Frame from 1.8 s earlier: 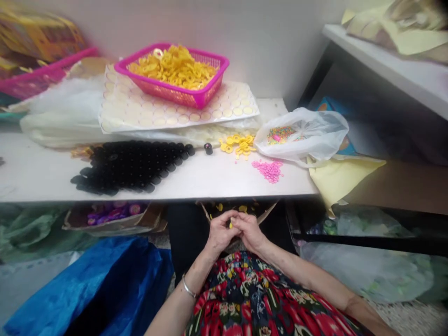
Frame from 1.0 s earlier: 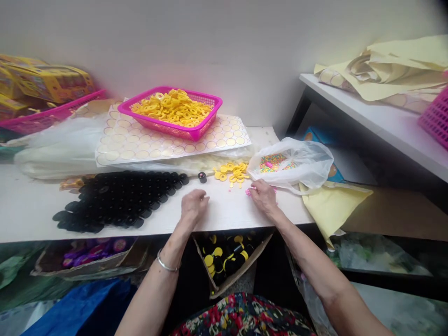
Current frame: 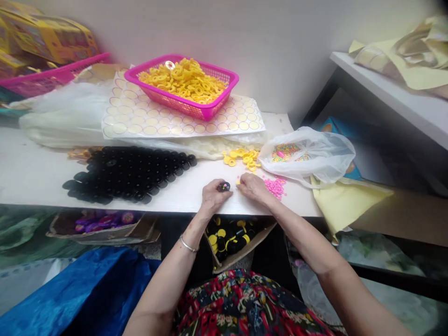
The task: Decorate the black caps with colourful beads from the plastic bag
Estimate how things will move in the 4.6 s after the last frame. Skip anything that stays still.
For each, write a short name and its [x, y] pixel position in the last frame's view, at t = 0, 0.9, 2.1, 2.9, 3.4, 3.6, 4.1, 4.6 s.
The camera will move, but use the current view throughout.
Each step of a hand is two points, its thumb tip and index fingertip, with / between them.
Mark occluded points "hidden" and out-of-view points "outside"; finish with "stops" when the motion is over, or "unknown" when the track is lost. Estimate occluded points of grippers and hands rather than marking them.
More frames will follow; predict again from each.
yellow plastic lid with handle: [238, 181] [234, 209] [226, 187] [227, 190] [227, 191] [231, 202] [241, 216] [238, 228]
left hand: [232, 192]/[228, 184] [236, 216]/[237, 214] [225, 183]/[228, 185] [227, 183]/[228, 185] [236, 200]/[231, 190] [237, 208]/[233, 197] [244, 219]/[245, 214] [244, 232]/[245, 227]
right hand: [241, 184]/[242, 184] [234, 217]/[234, 205] [224, 192]/[224, 189] [226, 181]/[226, 188] [234, 186]/[229, 191] [249, 199]/[235, 195] [241, 220]/[235, 207] [237, 234]/[235, 219]

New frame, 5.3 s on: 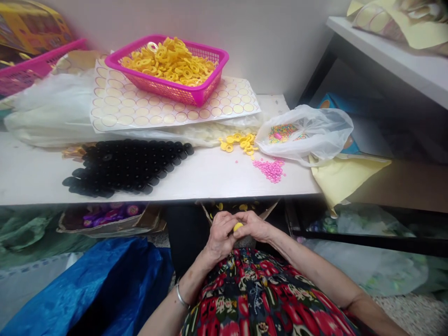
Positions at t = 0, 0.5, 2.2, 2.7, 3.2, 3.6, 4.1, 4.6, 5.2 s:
plastic bag of colourful beads: [304, 134] [304, 134] [304, 134] [304, 134] [304, 134] [304, 128] [303, 129] [277, 128] [277, 128]
right hand: [234, 238]/[230, 226] [226, 230]/[225, 221] [309, 183]/[306, 177] [298, 206]/[298, 200] [278, 206]/[279, 201] [288, 139]/[283, 143] [262, 149]/[261, 149] [198, 172]/[197, 168] [160, 170]/[163, 155]

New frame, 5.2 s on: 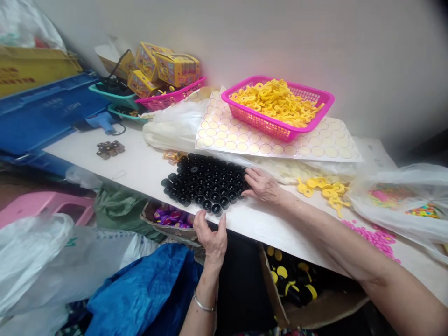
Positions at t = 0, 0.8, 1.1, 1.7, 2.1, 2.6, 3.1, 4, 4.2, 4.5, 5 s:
bunch of black caps: [206, 183] [205, 179] [205, 181] [204, 179] [204, 179] [206, 179] [208, 180] [207, 179] [207, 181] [208, 180] [216, 180]
left hand: [222, 215]/[205, 209] [237, 207]/[219, 193] [237, 205]/[219, 193] [236, 203]/[224, 193] [243, 204]/[232, 194] [251, 207]/[238, 194] [260, 216]/[237, 193] [236, 173]/[241, 172] [234, 171]/[239, 168] [235, 172]/[242, 168] [231, 172]/[241, 170]
right hand: [241, 195]/[244, 179] [232, 192]/[232, 171] [231, 194]/[231, 170] [230, 195]/[227, 172] [234, 196]/[231, 175] [239, 196]/[237, 175] [240, 196]/[237, 177] [240, 196]/[238, 178] [240, 196]/[238, 176] [241, 196]/[241, 177] [279, 183]/[279, 177]

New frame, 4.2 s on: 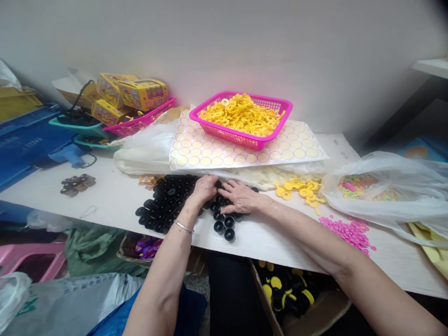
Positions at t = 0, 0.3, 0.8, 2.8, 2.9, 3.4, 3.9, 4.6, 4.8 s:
bunch of black caps: [186, 203] [187, 202] [194, 201] [194, 203] [192, 203] [194, 201] [204, 201] [209, 203] [210, 203]
right hand: [221, 213]/[218, 192] [222, 214]/[221, 193] [255, 194]/[255, 187] [228, 240]/[226, 226] [229, 245]/[227, 222] [223, 246]/[224, 222] [170, 233]/[167, 221] [197, 226]/[191, 216] [201, 225]/[196, 216]

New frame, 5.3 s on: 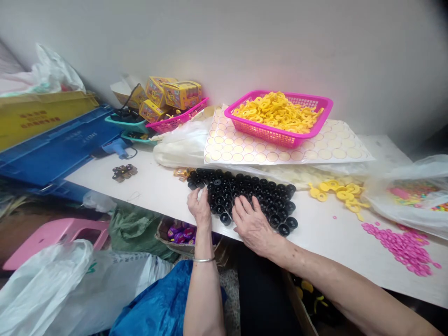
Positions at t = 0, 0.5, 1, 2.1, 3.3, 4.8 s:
bunch of black caps: [244, 197] [247, 195] hidden [249, 198] [245, 197] [253, 199]
left hand: [205, 188]/[203, 186] [221, 182]/[219, 179] unknown
right hand: [239, 222]/[233, 208] [279, 248]/[272, 237] [283, 237]/[275, 224] [315, 251]/[313, 239] [291, 193]/[297, 186] [234, 230]/[228, 220]

